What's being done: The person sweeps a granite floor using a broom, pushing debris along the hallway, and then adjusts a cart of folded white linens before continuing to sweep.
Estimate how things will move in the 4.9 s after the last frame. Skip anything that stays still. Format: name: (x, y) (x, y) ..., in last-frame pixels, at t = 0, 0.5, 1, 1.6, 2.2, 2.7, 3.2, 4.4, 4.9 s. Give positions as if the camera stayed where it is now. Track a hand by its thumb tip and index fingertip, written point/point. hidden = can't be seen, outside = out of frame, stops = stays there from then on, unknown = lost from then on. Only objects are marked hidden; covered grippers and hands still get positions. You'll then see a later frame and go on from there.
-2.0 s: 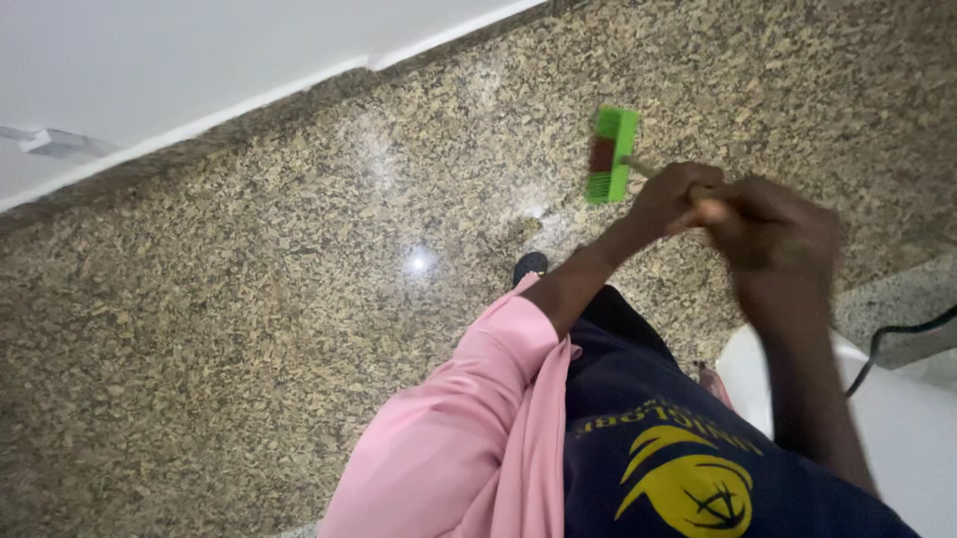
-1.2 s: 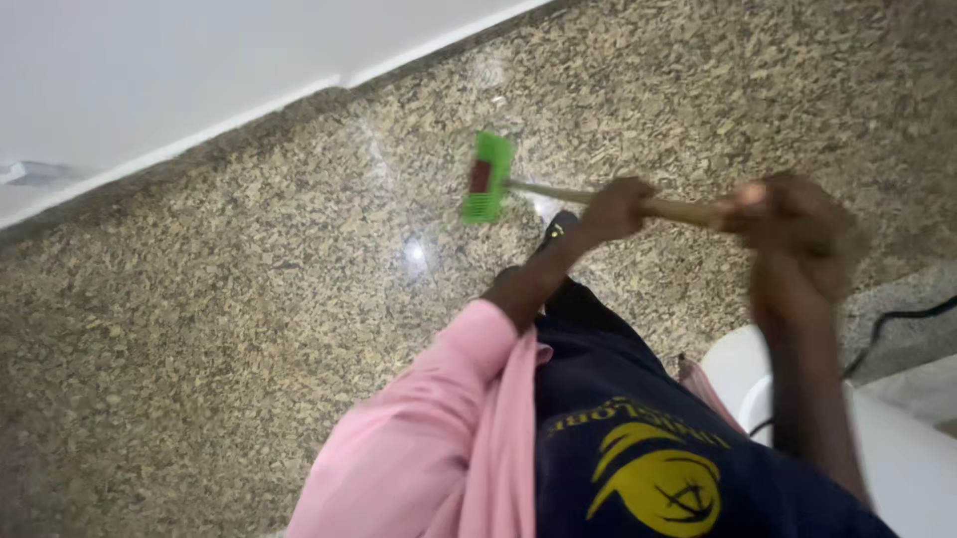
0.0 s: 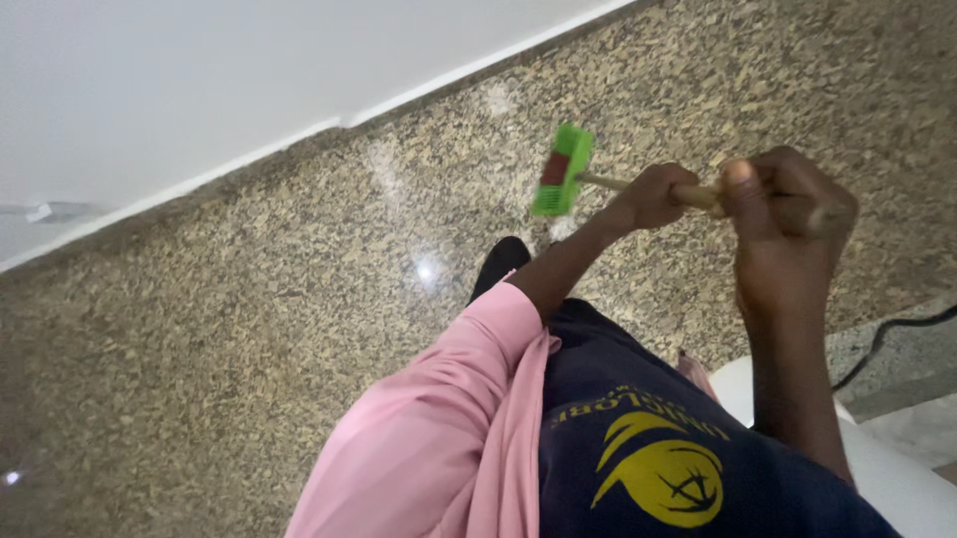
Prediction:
green broom with wooden handle: (610, 182) (520, 133) (404, 144) (506, 74) (480, 88) outside (625, 43) outside outside
left hand: (699, 193)/(691, 200) (620, 149)/(624, 134) (495, 164)/(494, 156) (613, 131)/(608, 128) (558, 133)/(557, 119) (759, 43)/(751, 48) (683, 119)/(675, 115) (798, 14)/(788, 21) (702, 127)/(710, 120)
right hand: (728, 161)/(725, 190) (693, 50)/(700, 84) (482, 89)/(479, 112) (530, 13)/(538, 41) outside/(588, 11) outside outside outside outside

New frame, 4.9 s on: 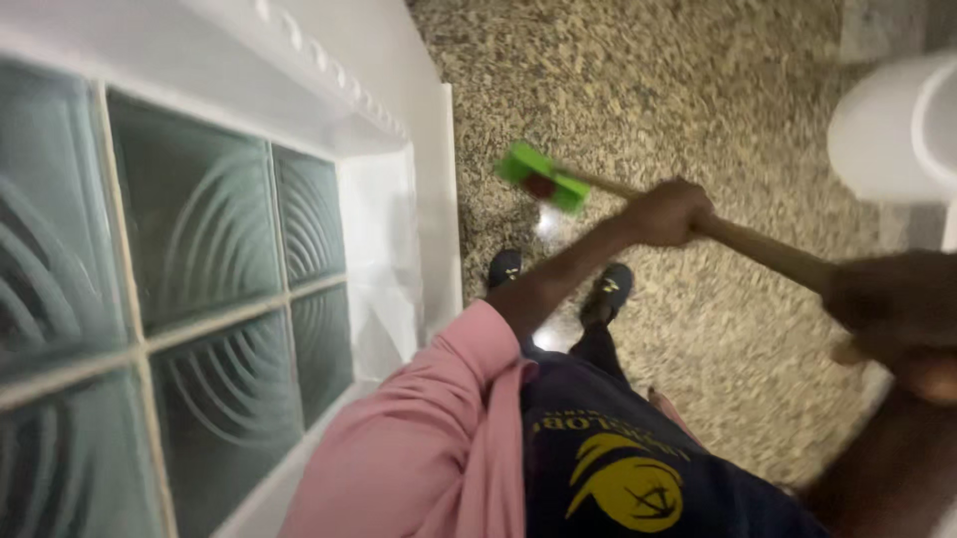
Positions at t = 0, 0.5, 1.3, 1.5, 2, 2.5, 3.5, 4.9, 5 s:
green broom with wooden handle: (622, 191) (675, 234) (693, 165) (721, 205) (678, 320) (664, 226) (710, 287) (894, 374) (919, 370)
left hand: (710, 238)/(704, 227) (749, 290)/(744, 292) (743, 214)/(729, 218) (769, 266)/(758, 265) (719, 375)/(716, 378) (678, 286)/(669, 279) (694, 331)/(696, 321) (892, 443)/(893, 445) (900, 439)/(894, 434)
right hand: (789, 340)/(797, 339) (930, 482)/(909, 480) (838, 431)/(808, 437) (947, 530)/(872, 505) outside (754, 462)/(729, 461) outside outside outside

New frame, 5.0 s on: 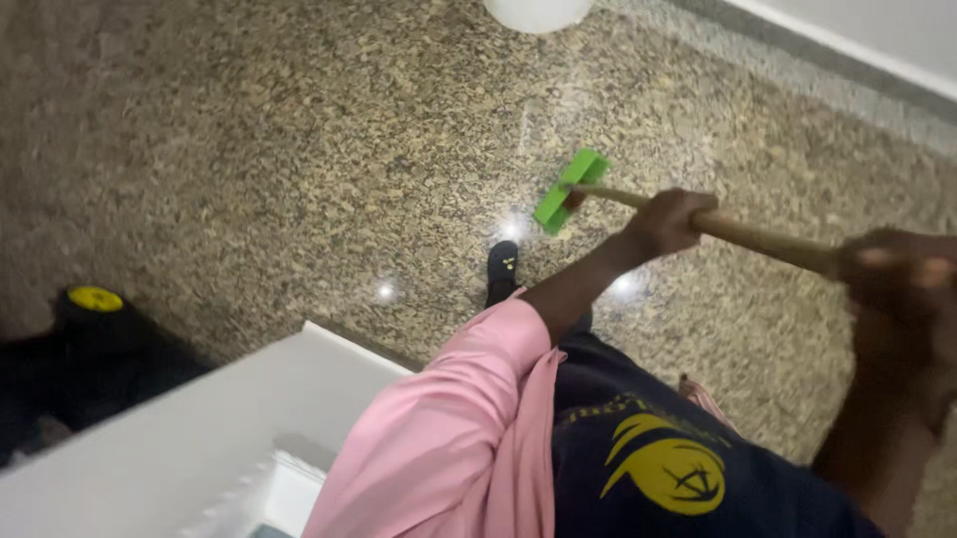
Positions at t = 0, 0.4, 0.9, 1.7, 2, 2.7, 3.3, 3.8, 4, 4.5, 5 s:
green broom with wooden handle: (634, 200) (511, 168) (597, 171) (494, 103) (641, 50) (602, 36) outside outside outside outside outside
left hand: (714, 220)/(708, 221) (576, 199)/(573, 198) (675, 211)/(676, 211) (570, 133)/(568, 128) (716, 99)/(713, 95) (662, 86)/(664, 83) outside outside/(634, 4) (621, 1)/(610, 4) (677, 4)/(679, 1) (582, 15)/(582, 16)
right hand: (900, 282)/(873, 288) (687, 219)/(677, 232) (858, 228)/(829, 260) (734, 78)/(711, 115) outside/(910, 94) outside outside outside outside outside outside

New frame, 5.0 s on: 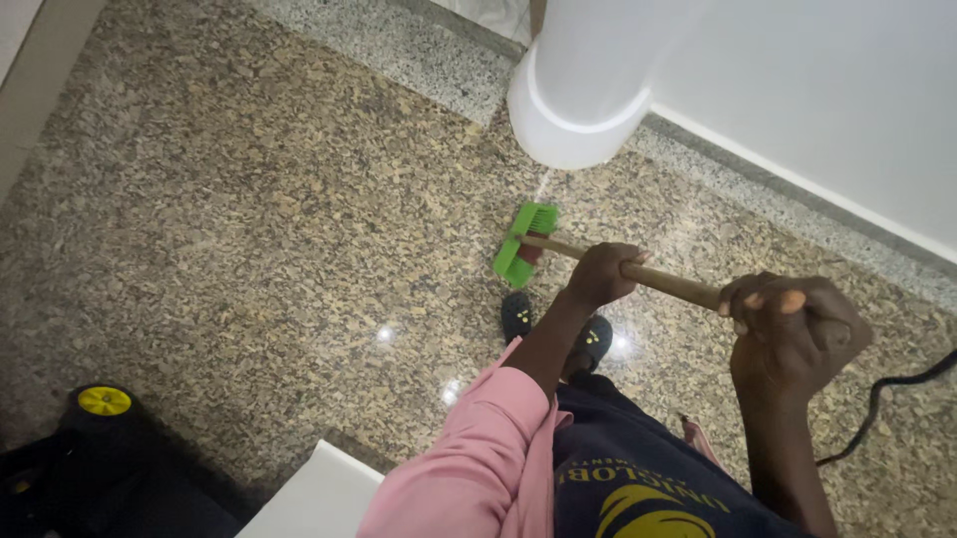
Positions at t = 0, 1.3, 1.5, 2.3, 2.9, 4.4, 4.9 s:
green broom with wooden handle: (571, 251) (578, 231) (555, 205) (550, 36) (485, 6) (412, 25) (303, 17)
left hand: (638, 267)/(637, 267) (664, 250)/(664, 250) (630, 224)/(631, 224) (632, 32)/(624, 44) (557, 14)/(552, 14) (504, 29)/(504, 24) (395, 20)/(386, 31)
right hand: (790, 286)/(751, 315) (874, 288)/(814, 308) (764, 241)/(735, 269) outside outside outside outside

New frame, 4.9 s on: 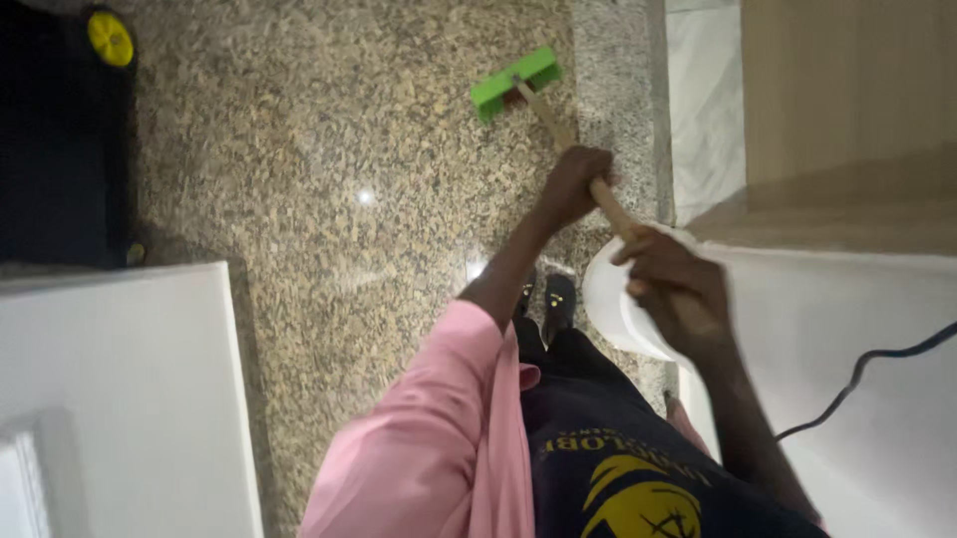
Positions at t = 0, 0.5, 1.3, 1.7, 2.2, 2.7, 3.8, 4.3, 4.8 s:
green broom with wooden handle: (559, 134) (613, 251) (572, 289) (469, 361) (444, 240) (440, 391) (392, 370) (377, 365) (306, 285)
left hand: (616, 178)/(601, 176) (620, 239)/(614, 228) (585, 262)/(581, 251) (522, 288)/(515, 274) (523, 194)/(515, 195) (504, 306)/(492, 300) (446, 275)/(442, 272) (437, 275)/(429, 276) (384, 205)/(383, 205)
right hand: (624, 286)/(631, 279) (683, 276)/(685, 291) (726, 372)/(721, 363) (505, 306)/(521, 331) (511, 385)/(518, 363) (481, 315)/(505, 337) (391, 336)/(417, 339) (330, 322)/(354, 334) (283, 331)/(295, 321)

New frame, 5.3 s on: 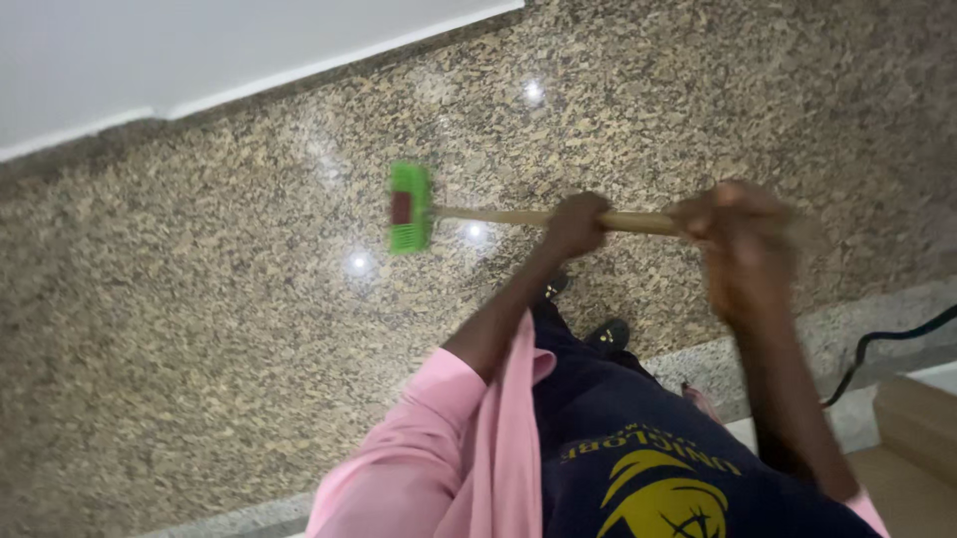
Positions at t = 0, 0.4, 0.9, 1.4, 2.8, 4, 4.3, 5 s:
green broom with wooden handle: (535, 218) (546, 213) (663, 179) (511, 162) (610, 29) outside outside outside
left hand: (608, 226)/(608, 222) (625, 226)/(622, 214) (767, 189)/(751, 193) (581, 160)/(578, 147) (688, 90)/(687, 84) (502, 63)/(503, 57) (646, 7)/(648, 3) (681, 34)/(679, 35)
right hand: (720, 196)/(706, 209) (715, 180)/(695, 217) (757, 191)/(751, 194) (681, 120)/(665, 146) outside outside outside outside

